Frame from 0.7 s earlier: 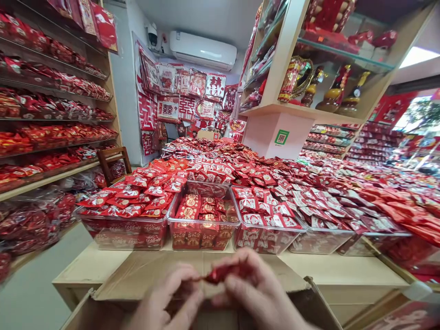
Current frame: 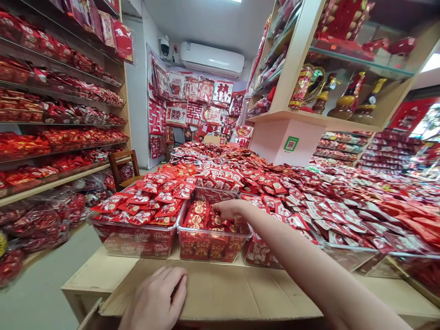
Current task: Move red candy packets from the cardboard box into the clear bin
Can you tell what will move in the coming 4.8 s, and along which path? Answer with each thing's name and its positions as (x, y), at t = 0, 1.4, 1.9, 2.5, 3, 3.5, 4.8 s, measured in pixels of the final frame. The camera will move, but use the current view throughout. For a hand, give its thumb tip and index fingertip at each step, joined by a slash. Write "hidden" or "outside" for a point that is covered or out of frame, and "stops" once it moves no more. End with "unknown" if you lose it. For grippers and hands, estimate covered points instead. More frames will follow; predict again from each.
red and gold candy packet: hidden hidden hidden (246, 326) (240, 319) (237, 319) (221, 212)
left hand: (183, 280)/(186, 279) (185, 279)/(187, 277) (187, 278)/(188, 275) (217, 299)/(222, 282) (240, 314)/(237, 300) (233, 322)/(220, 280) (193, 283)/(196, 271)
right hand: (221, 224)/(215, 219) (226, 214)/(225, 216) unknown

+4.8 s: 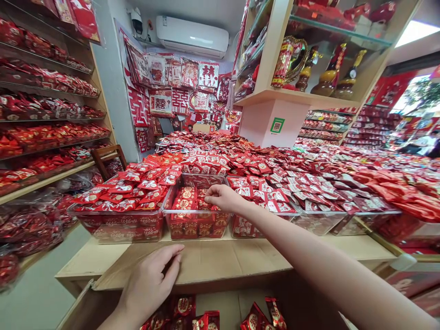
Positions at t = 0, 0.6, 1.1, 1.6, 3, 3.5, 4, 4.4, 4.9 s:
red and gold candy packet: hidden hidden hidden hidden (223, 290) (209, 271) (191, 186) (187, 189) hidden
red and gold candy packet: hidden hidden hidden hidden hidden hidden (162, 260) (165, 263) (177, 272)
left hand: (179, 259)/(183, 249) (181, 261)/(185, 251) (182, 261)/(185, 252) (187, 262)/(189, 253) (222, 295)/(218, 316) (187, 254)/(191, 265) (173, 244)/(174, 247) (166, 248)/(173, 243) (179, 244)/(180, 233)
right hand: (206, 200)/(206, 200) (213, 207)/(215, 213) (206, 205)/(214, 207) outside/(250, 322) (217, 289)/(226, 279) (214, 249)/(220, 254) (189, 179)/(191, 182) (191, 182)/(195, 184) (183, 255)/(186, 251)

